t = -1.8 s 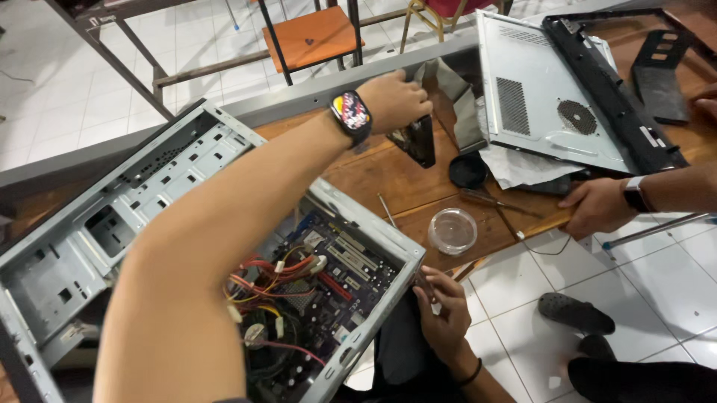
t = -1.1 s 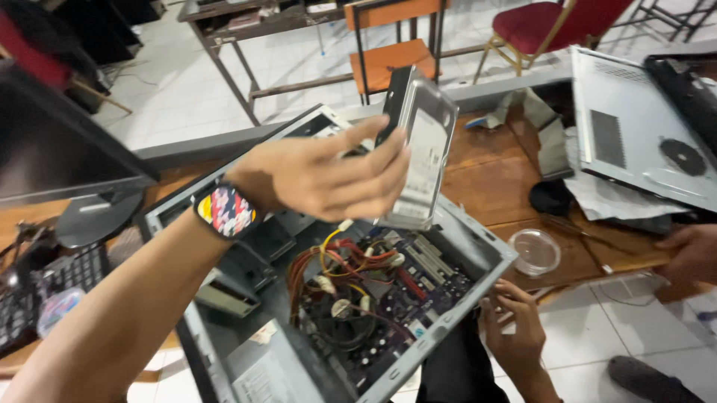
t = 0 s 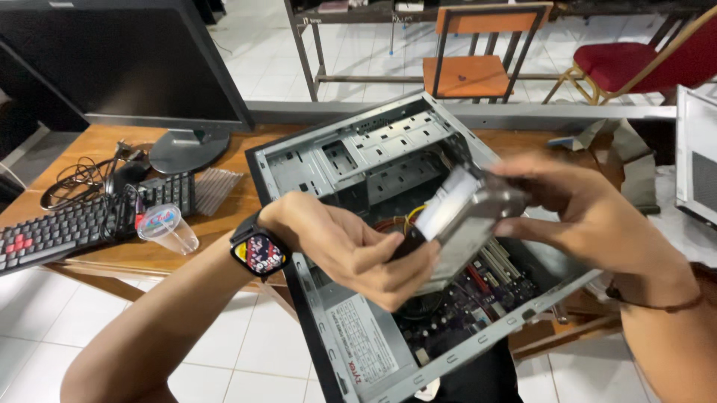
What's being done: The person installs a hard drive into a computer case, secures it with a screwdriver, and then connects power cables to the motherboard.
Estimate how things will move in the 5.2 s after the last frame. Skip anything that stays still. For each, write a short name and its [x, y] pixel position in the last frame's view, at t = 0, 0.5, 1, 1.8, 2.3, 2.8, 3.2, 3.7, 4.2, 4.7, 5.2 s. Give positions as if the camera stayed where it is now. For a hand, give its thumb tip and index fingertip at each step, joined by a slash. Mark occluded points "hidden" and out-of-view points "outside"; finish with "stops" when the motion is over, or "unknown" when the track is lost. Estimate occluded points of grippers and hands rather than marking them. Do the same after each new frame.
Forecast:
silver and black hard drive: [462, 227] [455, 184] [453, 194] [449, 202] [451, 177] [459, 176] [452, 187] [450, 181] [446, 179] [446, 176] [469, 176]
bundle of colored power cables: [403, 224] [403, 224] [403, 224] [403, 224] [403, 224] [403, 224] [403, 224] [403, 224] [403, 224] [403, 224] [428, 235]
left hand: [405, 253]/[424, 272] [399, 221]/[415, 175] [399, 183]/[415, 173] [405, 188]/[405, 173] [402, 181]/[412, 126] [400, 190]/[406, 180] [398, 175]/[407, 195] [390, 180]/[403, 167] [399, 175]/[406, 178] [391, 168]/[401, 144] [437, 247]/[412, 210]
right hand: [506, 245]/[486, 184] [502, 219]/[507, 182] [501, 226]/[512, 200] [447, 236]/[472, 202] [474, 214]/[502, 189] [510, 205]/[516, 173] [512, 180]/[504, 183] [488, 226]/[494, 166] [473, 242]/[511, 204] [479, 234]/[493, 203] [501, 207]/[511, 152]

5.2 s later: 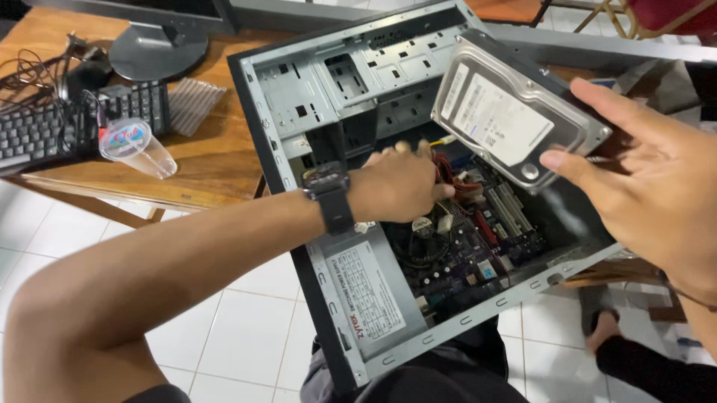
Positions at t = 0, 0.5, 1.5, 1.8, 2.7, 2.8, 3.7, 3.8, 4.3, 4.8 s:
silver and black hard drive: [518, 112] [477, 124] [426, 139] [420, 140] [427, 155] [426, 155] [415, 151] [414, 152] [417, 148] [417, 136]
bundle of colored power cables: [443, 179] [454, 209] [449, 245] [442, 246] [400, 196] [400, 196] [400, 196] [400, 196] [400, 196] [409, 196]
left hand: [454, 195]/[427, 149] [442, 217]/[442, 217] [428, 216]/[400, 236] [421, 211]/[402, 233] [407, 143]/[429, 127] [404, 141]/[428, 127] [389, 139]/[423, 125] [388, 138]/[421, 127] [397, 148]/[423, 123] [418, 175]/[398, 191]
right hand: [553, 156]/[582, 83] [502, 164]/[510, 114] [433, 189]/[436, 136] [434, 197]/[440, 144] [437, 198]/[434, 149] [443, 205]/[438, 156] [436, 197]/[431, 148] [435, 199]/[430, 150] [430, 195]/[430, 143] [426, 182]/[433, 167]

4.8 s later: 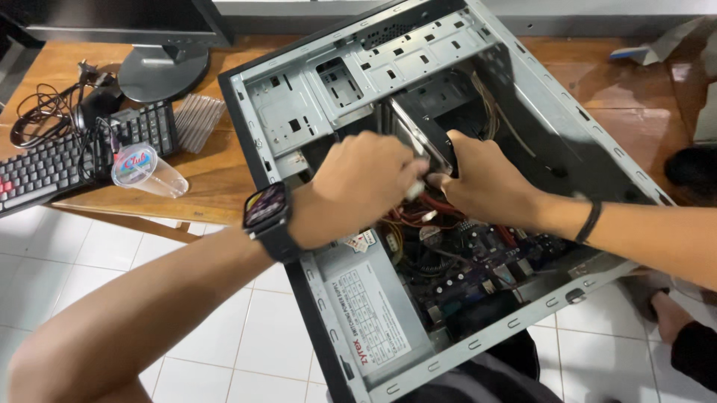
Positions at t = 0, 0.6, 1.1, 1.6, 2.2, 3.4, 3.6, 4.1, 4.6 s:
silver and black hard drive: [423, 134] [409, 135] [398, 124] stops
bundle of colored power cables: [412, 207] [430, 233] [424, 228] [427, 221] [424, 223] [417, 215] [418, 213] [419, 214] [416, 207]
left hand: [423, 179]/[405, 195] [424, 235]/[417, 242] [424, 234]/[426, 225] [421, 226]/[421, 213] [416, 224]/[417, 214] [405, 221]/[410, 206] [407, 220]/[410, 205] [405, 223]/[411, 207] [405, 213]/[408, 197]
right hand: [435, 183]/[443, 165] [424, 174]/[433, 148] [412, 163]/[420, 150] [407, 163]/[416, 136] [395, 149]/[409, 128] [404, 151]/[412, 136] [406, 152]/[415, 142] [410, 157]/[418, 150] [393, 164]/[415, 127]

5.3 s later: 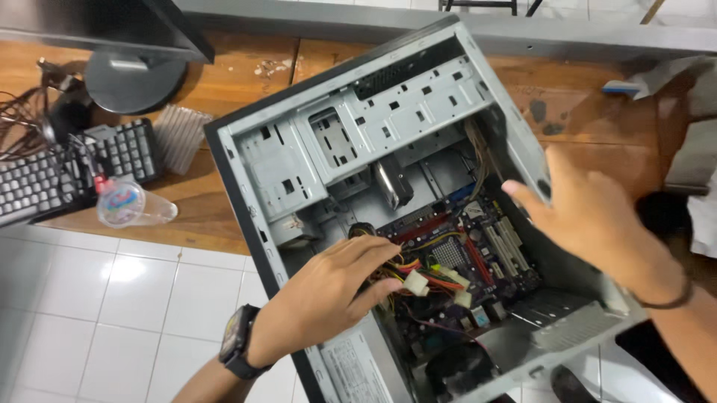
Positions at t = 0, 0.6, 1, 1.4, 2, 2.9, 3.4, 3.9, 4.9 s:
open computer case: [412, 224] [399, 211] [413, 223] [439, 185] [465, 131] [471, 119] stops
bundle of colored power cables: [412, 276] [411, 195] stops
long screwdriver with red and clear handle: hidden hidden [586, 191] hidden hidden [611, 240] [669, 235] outside hidden
small round clear screw container: hidden [611, 265] [611, 265] [611, 265] [611, 265] [611, 265] [611, 265] [619, 271] [662, 225]
left hand: [400, 291]/[401, 255] [315, 246]/[253, 233] [299, 238]/[266, 199] [329, 159]/[306, 107] [372, 68]/[346, 16] [394, 54]/[350, 31] outside [696, 278]/outside outside
right hand: [510, 195]/[549, 194] [537, 179]/[534, 163] [567, 219]/[567, 198] [580, 229]/[587, 206] [592, 185]/[591, 176] [592, 281]/[610, 281] [665, 256]/[659, 251] outside unknown

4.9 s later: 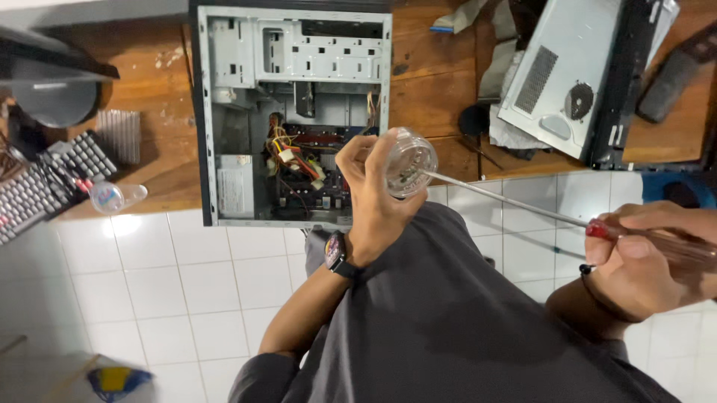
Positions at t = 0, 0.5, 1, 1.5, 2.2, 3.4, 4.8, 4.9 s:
long screwdriver with red and clear handle: [571, 222] [531, 213] [548, 212] [561, 160] [513, 162] [488, 162] [494, 153] [497, 151]
small round clear screw container: [408, 163] [408, 163] [406, 161] [434, 161] [426, 147] [424, 145] hidden hidden
left hand: [421, 195]/[394, 141] [425, 187]/[397, 142] [419, 186]/[393, 139] [453, 190]/[431, 124] [451, 160]/[429, 112] [435, 133]/[442, 127] [447, 101]/[448, 91] [447, 100]/[447, 89]
right hand: [622, 226]/[629, 239] [553, 227]/[561, 209] [583, 212]/[584, 204] [615, 152]/[601, 172] [553, 146]/[537, 158] [521, 151]/[510, 163] [545, 149]/[529, 163] [545, 150]/[529, 164]

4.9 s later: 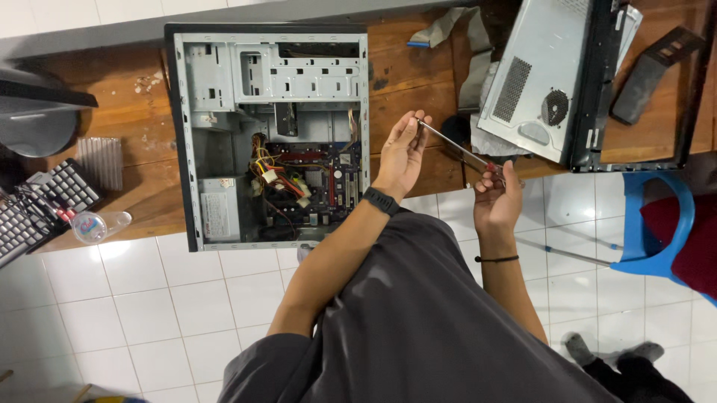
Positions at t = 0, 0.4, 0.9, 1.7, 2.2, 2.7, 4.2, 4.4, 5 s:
long screwdriver with red and clear handle: [470, 154] [454, 155] [447, 162] [405, 170] [366, 153] [292, 83] [284, 57] [283, 52] [257, 35]
small metal screw: [419, 120] [394, 108] [375, 124] [328, 142] [302, 112] [231, 66] hidden hidden hidden
left hand: [417, 108]/[417, 97] [390, 99]/[388, 84] [375, 113]/[375, 98] [326, 135]/[323, 116] [292, 124]/[283, 106] [260, 99]/[192, 61] [244, 51]/[237, 46] [236, 45]/[232, 44] [234, 38]/[237, 37]
right hand: [516, 150]/[502, 164] [472, 162]/[477, 149] [464, 164]/[461, 161] [432, 170]/[421, 169] [388, 147]/[377, 150] [294, 72]/[323, 108] [292, 66]/[310, 64] [294, 69]/[302, 57] [258, 39]/[279, 32]

